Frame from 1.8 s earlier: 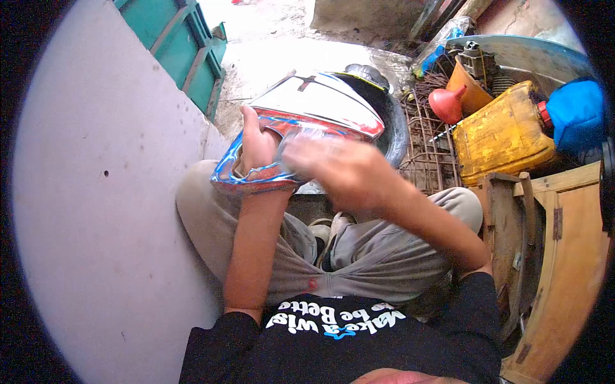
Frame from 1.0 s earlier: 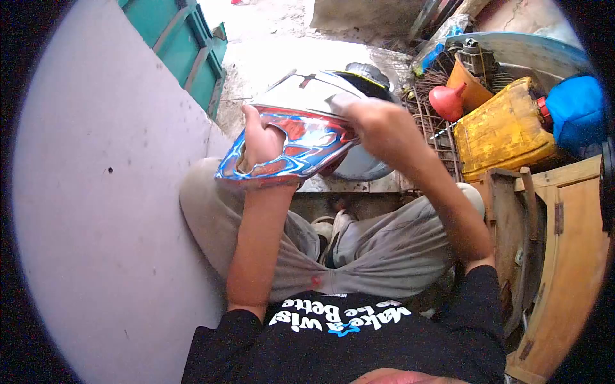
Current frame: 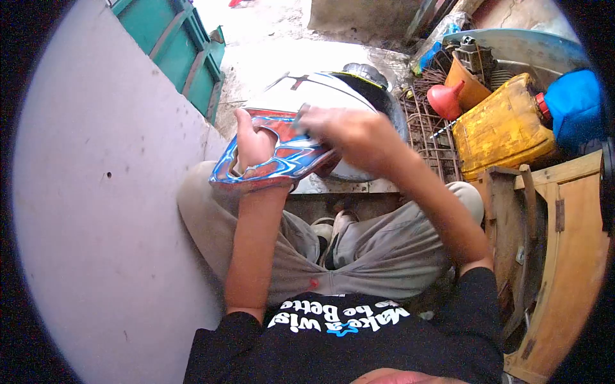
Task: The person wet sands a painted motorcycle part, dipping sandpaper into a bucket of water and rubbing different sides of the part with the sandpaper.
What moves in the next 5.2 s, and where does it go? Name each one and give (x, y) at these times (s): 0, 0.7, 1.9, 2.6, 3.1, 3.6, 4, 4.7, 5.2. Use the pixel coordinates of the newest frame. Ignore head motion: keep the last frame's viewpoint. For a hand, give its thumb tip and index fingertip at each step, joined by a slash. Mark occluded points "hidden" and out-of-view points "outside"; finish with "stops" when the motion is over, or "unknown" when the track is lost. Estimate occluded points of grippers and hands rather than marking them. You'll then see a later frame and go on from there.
folded piece of sandpaper: (305, 120) (334, 95) (333, 98) (281, 149) (308, 110) (319, 89) (305, 141) (358, 127) (347, 129)
left hand: (232, 101)/(279, 90) (238, 99)/(284, 91) (238, 99)/(284, 90) (249, 103)/(285, 91) (239, 103)/(291, 85) (231, 103)/(288, 86) (253, 101)/(281, 89) (232, 105)/(283, 94) (235, 103)/(279, 92)
right hand: (324, 134)/(308, 122) (343, 107)/(333, 95) (335, 130)/(319, 112) (300, 173)/(289, 151) (324, 124)/(308, 112) (333, 104)/(317, 90) (331, 161)/(310, 144) (375, 149)/(360, 126) (366, 155)/(352, 131)

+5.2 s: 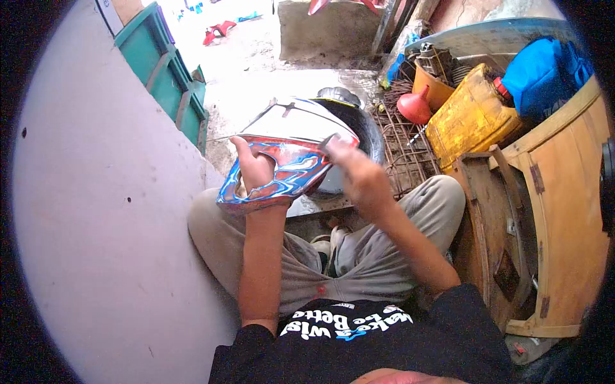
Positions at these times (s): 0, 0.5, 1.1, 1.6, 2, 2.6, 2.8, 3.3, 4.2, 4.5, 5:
white, blue and red motorcycle fairing: (290, 147) (295, 144) (284, 140) (288, 145) (293, 150) (297, 136) (316, 125) (358, 111) (337, 77) (324, 89) (312, 120)
folded piece of sandpaper: (329, 145) (333, 166) (335, 176) (347, 88) (274, 148) (374, 137) (387, 113) (381, 93) (372, 63) (360, 69) (342, 75)
left hand: (232, 134)/(267, 122) (226, 130)/(266, 120) (219, 132)/(262, 115) (230, 130)/(270, 116) (237, 131)/(282, 119) (239, 118)/(278, 107) (284, 107)/(311, 100) (391, 182)/(388, 140) (247, 24)/(327, 28) (240, 37)/(306, 32) (258, 68)/(300, 75)
right hand: (347, 164)/(333, 146) (347, 137)/(349, 133) (329, 176)/(329, 174) (347, 85)/(342, 85) (300, 157)/(276, 145) (383, 130)/(380, 129) (391, 108)/(388, 112) (374, 107)/(359, 105) (372, 59)/(363, 59) (356, 63)/(347, 66) (341, 70)/(334, 75)

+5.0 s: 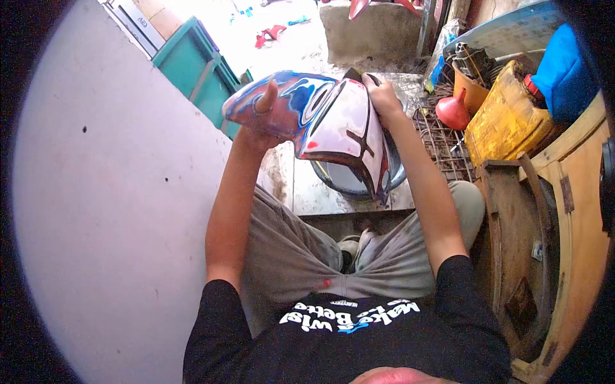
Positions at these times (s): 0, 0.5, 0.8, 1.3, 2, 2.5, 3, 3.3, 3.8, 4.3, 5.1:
white, blue and red motorcycle fairing: (329, 123) (326, 135) (302, 142) (288, 133) (315, 154) (311, 157) (310, 161) (313, 156) stops
folded piece of sandpaper: (365, 80) (374, 86) (369, 91) (357, 100) (335, 118) (313, 150) (313, 155) (314, 159) (320, 147) (315, 155) (308, 165)
left hand: (262, 83)/(308, 84) (285, 137)/(300, 104) (255, 154)/(275, 125) (233, 153)/(272, 115) (333, 167)/(314, 141) (333, 176)/(299, 151) (337, 174)/(294, 150) (330, 178)/(298, 159) (340, 172)/(325, 149) (318, 159)/(313, 143) (296, 153)/(294, 140)
right hand: (363, 75)/(358, 80) (373, 80)/(376, 80) (385, 137)/(389, 140) (367, 182)/(370, 182) (352, 132)/(338, 119) (332, 161)/(318, 151) (327, 159)/(309, 149) (325, 164)/(314, 154) (330, 158)/(320, 147) (332, 166)/(317, 155) (323, 168)/(314, 156)

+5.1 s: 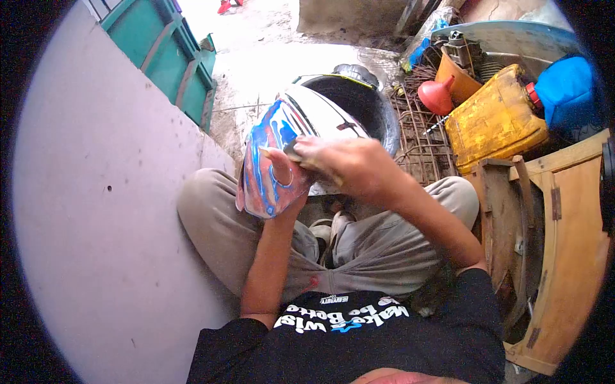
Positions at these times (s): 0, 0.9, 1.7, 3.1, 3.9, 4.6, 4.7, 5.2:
white, blue and red motorcycle fairing: (296, 139) (298, 144) (303, 149) (329, 129) (311, 109) (288, 111) (291, 112) (302, 120)
folded piece of sandpaper: (299, 154) (317, 120) (309, 108) (340, 62) (296, 158) (343, 105) (319, 125) (335, 92)
left hand: (283, 138)/(272, 118) (301, 167)/(266, 132) (277, 167)/(295, 127) (215, 132)/(289, 85) (192, 111)/(285, 65) (177, 124)/(265, 70) (188, 114)/(262, 70) (229, 122)/(292, 91)
right hand: (319, 158)/(306, 143) (329, 137)/(315, 123) (326, 124)/(309, 107) (369, 73)/(350, 51) (340, 149)/(315, 132) (358, 125)/(348, 103) (341, 148)/(325, 124) (351, 109)/(335, 89)

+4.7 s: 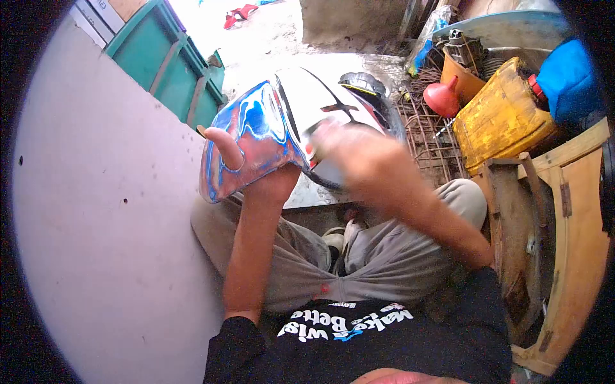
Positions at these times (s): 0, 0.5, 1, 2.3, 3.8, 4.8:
white, blue and red motorcycle fairing: (288, 127) (300, 133) (306, 149) hidden (302, 153) (292, 156)
folded piece of sandpaper: (315, 137) (332, 104) (345, 114) (300, 148) (323, 116) (320, 114)
left hand: (191, 134)/(260, 88) (230, 140)/(291, 105) (244, 170)/(304, 120) unknown
right hand: (337, 158)/(321, 136) (348, 119)/(332, 100) (351, 131)/(345, 119) (328, 161)/(306, 144) (340, 135)/(328, 118) (337, 135)/(321, 115)

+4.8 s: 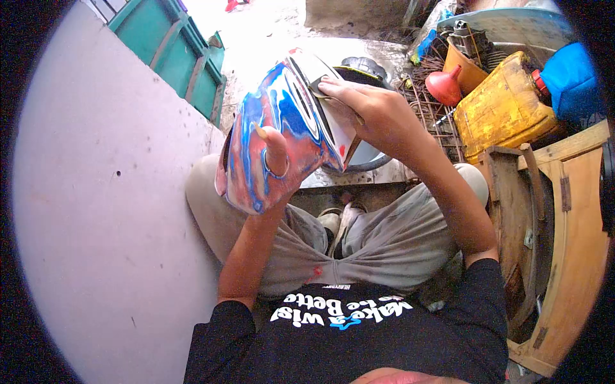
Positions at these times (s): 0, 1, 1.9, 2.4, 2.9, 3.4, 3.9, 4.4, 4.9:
white, blue and red motorcycle fairing: (293, 127) (291, 121) (293, 127) (298, 126) (288, 124) (294, 125) (294, 129) (300, 127) (309, 135)
folded piece of sandpaper: (323, 88) (329, 84) (325, 97) (339, 83) (305, 113) (311, 114) (335, 90) (330, 85) (318, 89)
left hand: (229, 137)/(288, 88) (247, 130)/(296, 81) (260, 131)/(296, 88) (256, 138)/(293, 89) (246, 134)/(301, 92) (257, 135)/(305, 91) (230, 138)/(301, 91) (242, 139)/(301, 90) (251, 154)/(301, 107)
right hand: (339, 110)/(324, 90) (343, 102)/(327, 81) (336, 114)/(322, 100) (345, 102)/(333, 85) (330, 135)/(307, 115) (334, 130)/(314, 114) (342, 107)/(329, 92) (339, 107)/(326, 89) (335, 110)/(319, 92)

